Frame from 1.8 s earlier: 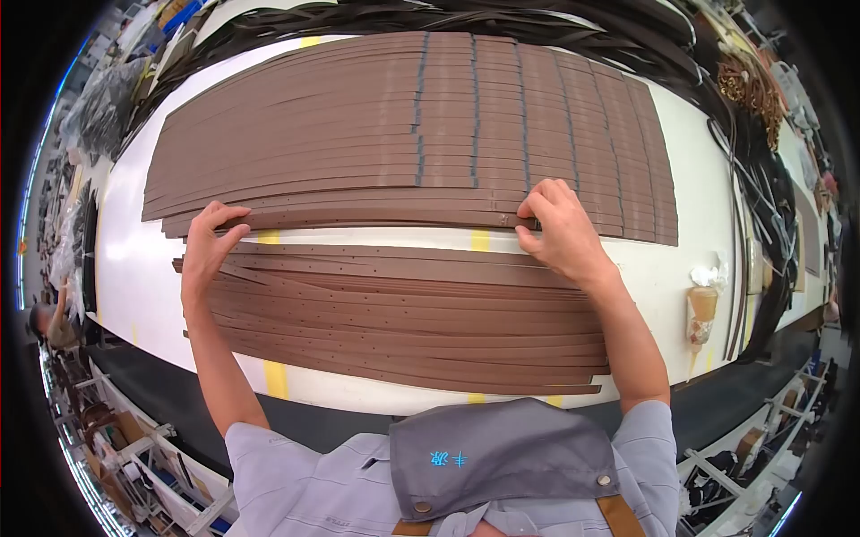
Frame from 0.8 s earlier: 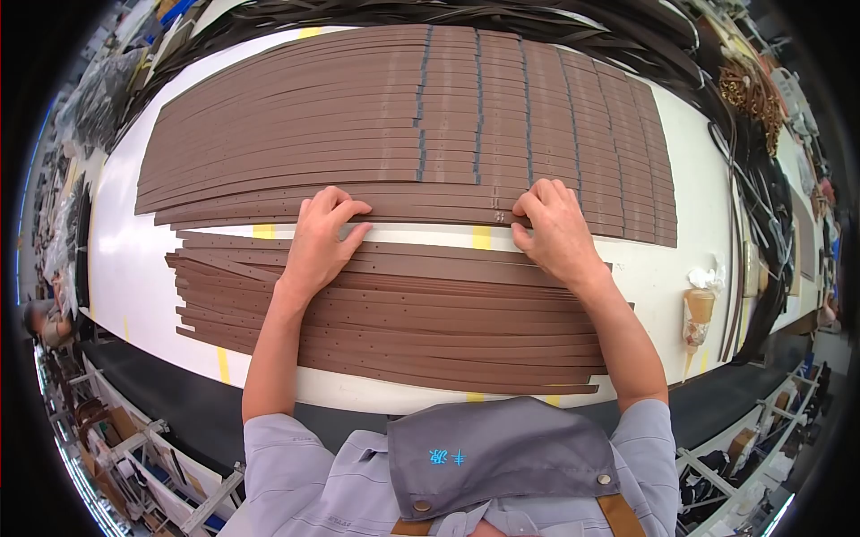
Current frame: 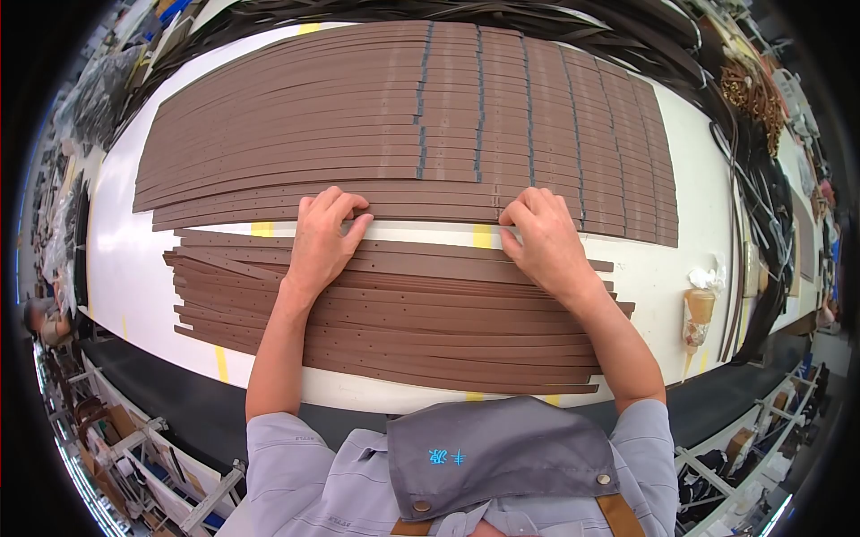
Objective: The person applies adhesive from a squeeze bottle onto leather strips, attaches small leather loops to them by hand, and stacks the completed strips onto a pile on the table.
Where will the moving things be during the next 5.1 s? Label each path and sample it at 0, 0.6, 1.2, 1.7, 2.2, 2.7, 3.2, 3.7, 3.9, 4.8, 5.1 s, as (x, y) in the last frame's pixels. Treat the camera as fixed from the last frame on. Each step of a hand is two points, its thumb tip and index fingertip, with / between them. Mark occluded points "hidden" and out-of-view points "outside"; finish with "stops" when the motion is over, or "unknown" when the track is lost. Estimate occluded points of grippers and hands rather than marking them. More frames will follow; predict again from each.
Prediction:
left hand: (365, 218)/(362, 211) (362, 217)/(358, 208) (371, 226)/(366, 227) (367, 242)/(366, 227) (362, 241)/(362, 222) (330, 235)/(327, 221) (258, 233)/(254, 227) (242, 234)/(239, 228) (243, 236)/(240, 230) (249, 241)/(248, 237) (411, 261)/(413, 254)
right hand: (507, 227)/(510, 223) (467, 271)/(471, 252) (470, 261)/(472, 243) (473, 260)/(473, 243) (473, 262)/(473, 245) (476, 263)/(475, 244) (473, 262)/(469, 244) (480, 261)/(477, 250) (481, 260)/(479, 252) (519, 293)/(520, 282) (704, 287)/(712, 271)

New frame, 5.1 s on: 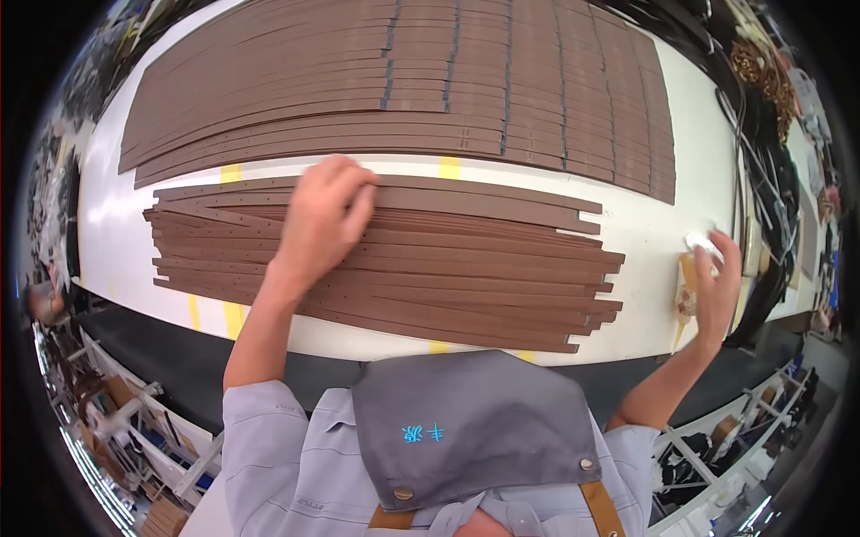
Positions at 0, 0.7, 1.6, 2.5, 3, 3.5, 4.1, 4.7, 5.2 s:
glue squeeze bottle: (688, 282) (690, 280) (700, 203) (679, 199) (677, 197) (675, 196) (676, 197) (662, 194) (654, 195)
left hand: (365, 190)/(366, 183) (535, 199)/(538, 189) (526, 217)/(521, 205) (521, 212)/(532, 196) (522, 208)/(527, 193) stops
right hand: (702, 249)/(712, 234) (681, 291)/(692, 285) (718, 231)/(706, 177) (696, 217)/(685, 177) (700, 215)/(681, 174) (702, 214)/(680, 173) (697, 214)/(682, 175) (677, 213)/(667, 173) (667, 210)/(658, 172)

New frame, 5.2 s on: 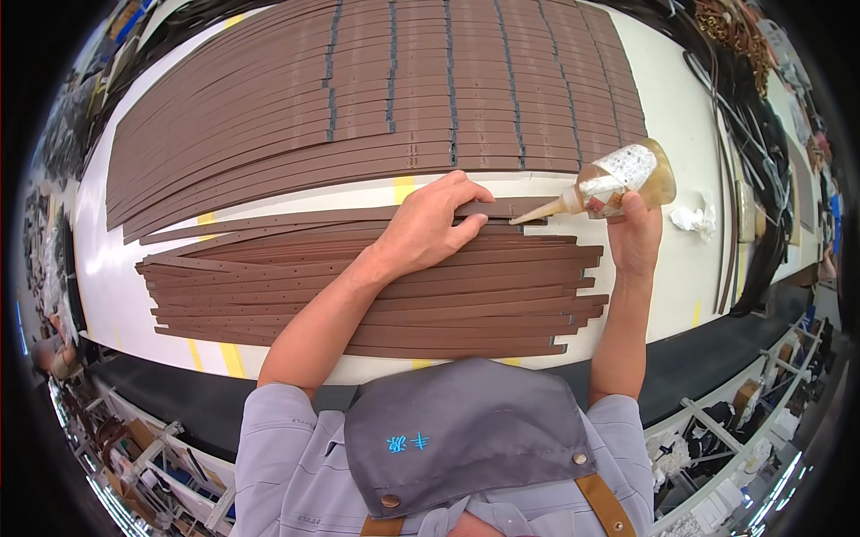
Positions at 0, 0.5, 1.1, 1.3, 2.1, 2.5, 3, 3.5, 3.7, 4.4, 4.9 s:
glue squeeze bottle: (621, 181) (659, 182) stops
brown leather strip: (344, 224) (347, 222) (342, 228) (338, 228) (332, 232) (331, 233) (326, 232) (320, 229) (320, 229) (312, 232) (312, 232)
left hand: (480, 220)/(483, 204) (478, 220)/(486, 203) (477, 196)/(492, 191) (468, 188)/(488, 191) (455, 172)/(481, 196) (451, 171)/(478, 194) (449, 165)/(478, 194) (438, 158)/(467, 189) (438, 159)/(469, 192) stops
right hand: (635, 196)/(624, 154) (692, 200)/(659, 155) (694, 200)/(662, 156) (696, 201)/(663, 158) (692, 200)/(658, 155) stops

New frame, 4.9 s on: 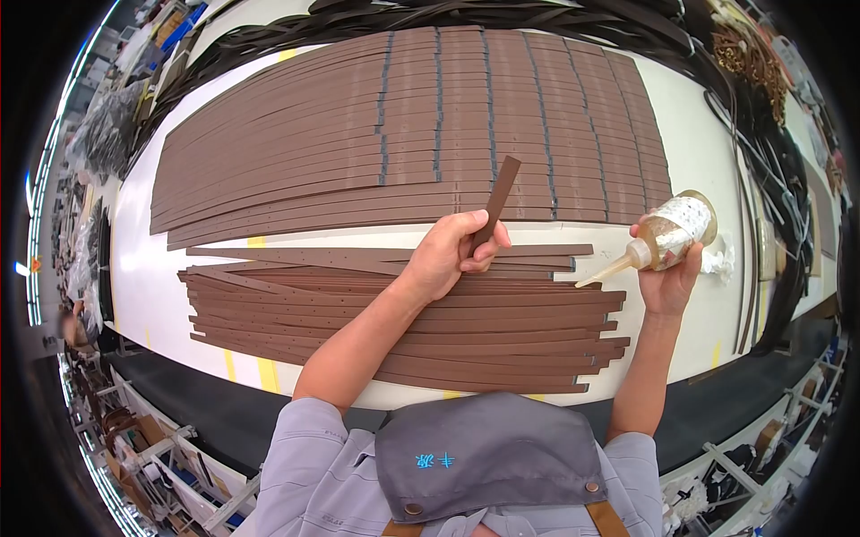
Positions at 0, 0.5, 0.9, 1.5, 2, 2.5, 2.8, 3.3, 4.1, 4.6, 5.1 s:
glue squeeze bottle: (675, 230) (670, 230) (667, 230) (668, 230) (682, 232) (665, 230) (655, 230) (643, 229) stops
brown leather strip: (365, 266) (366, 266) (366, 266) (366, 267) (370, 265) (385, 257) stops
left hand: (480, 211)/(503, 245) (480, 213)/(506, 244) (480, 212)/(504, 247) (477, 213)/(503, 246) (496, 224)/(515, 253) (517, 269)/(511, 256) stops
right hand: (704, 249)/(673, 204) (699, 247)/(666, 204) (696, 247)/(663, 203) (698, 247)/(668, 202) (710, 253)/(682, 204) (689, 251)/(669, 203) (671, 248)/(654, 205) (657, 248)/(644, 206) stops

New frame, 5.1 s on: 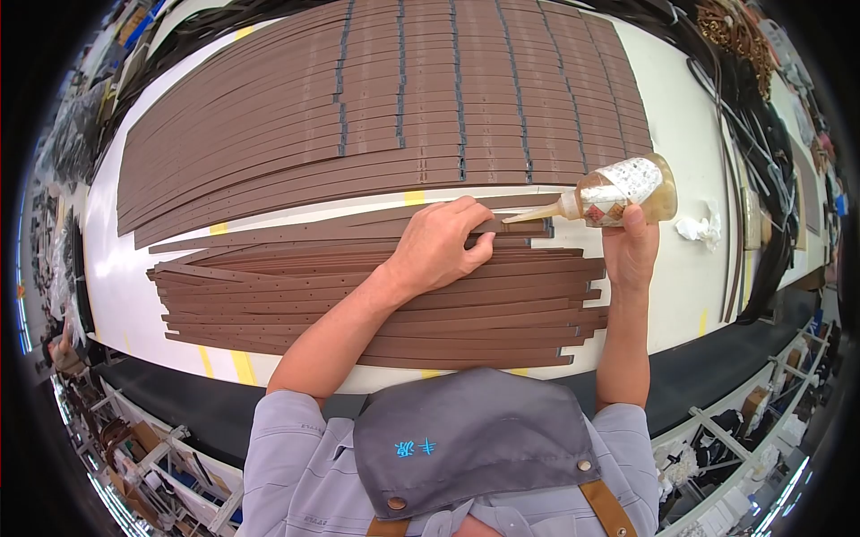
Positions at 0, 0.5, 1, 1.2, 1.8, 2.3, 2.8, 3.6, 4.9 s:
glue squeeze bottle: (622, 192) (640, 197) (667, 192) (667, 196) (656, 192) (668, 196) (665, 193) (647, 186) (655, 190)
brown leather strip: (349, 233) (349, 232) (341, 245) (335, 254) (321, 255) (324, 258) (344, 233) stops
right hand: (639, 211)/(626, 167) (663, 212)/(636, 168) (700, 213)/(667, 167) (698, 214)/(662, 168) (688, 207)/(654, 167) (697, 218)/(663, 167) (684, 221)/(663, 165) (670, 204)/(647, 160) (671, 208)/(660, 166)

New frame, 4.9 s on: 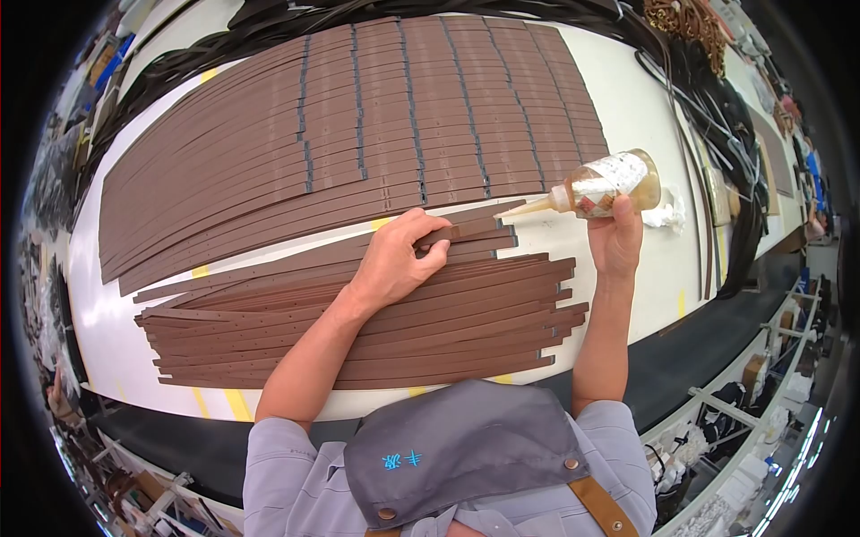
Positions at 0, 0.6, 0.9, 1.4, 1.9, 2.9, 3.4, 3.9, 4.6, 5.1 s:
glue squeeze bottle: (610, 185) (621, 185) (615, 185) (619, 188) (627, 189) (606, 188) (600, 189) (605, 186) (664, 234) (662, 281)
brown leather strip: (316, 263) (319, 261) (320, 261) (320, 261) (320, 259) (315, 265) (314, 264) (316, 263) (347, 260) (354, 268)
right hand: (627, 200)/(613, 162) (644, 198)/(623, 162) (637, 196)/(618, 161) (639, 200)/(617, 162) (660, 199)/(625, 162) (644, 202)/(605, 164) (634, 199)/(600, 163) (642, 195)/(606, 162) (667, 232)/(655, 228) (651, 290)/(662, 284)

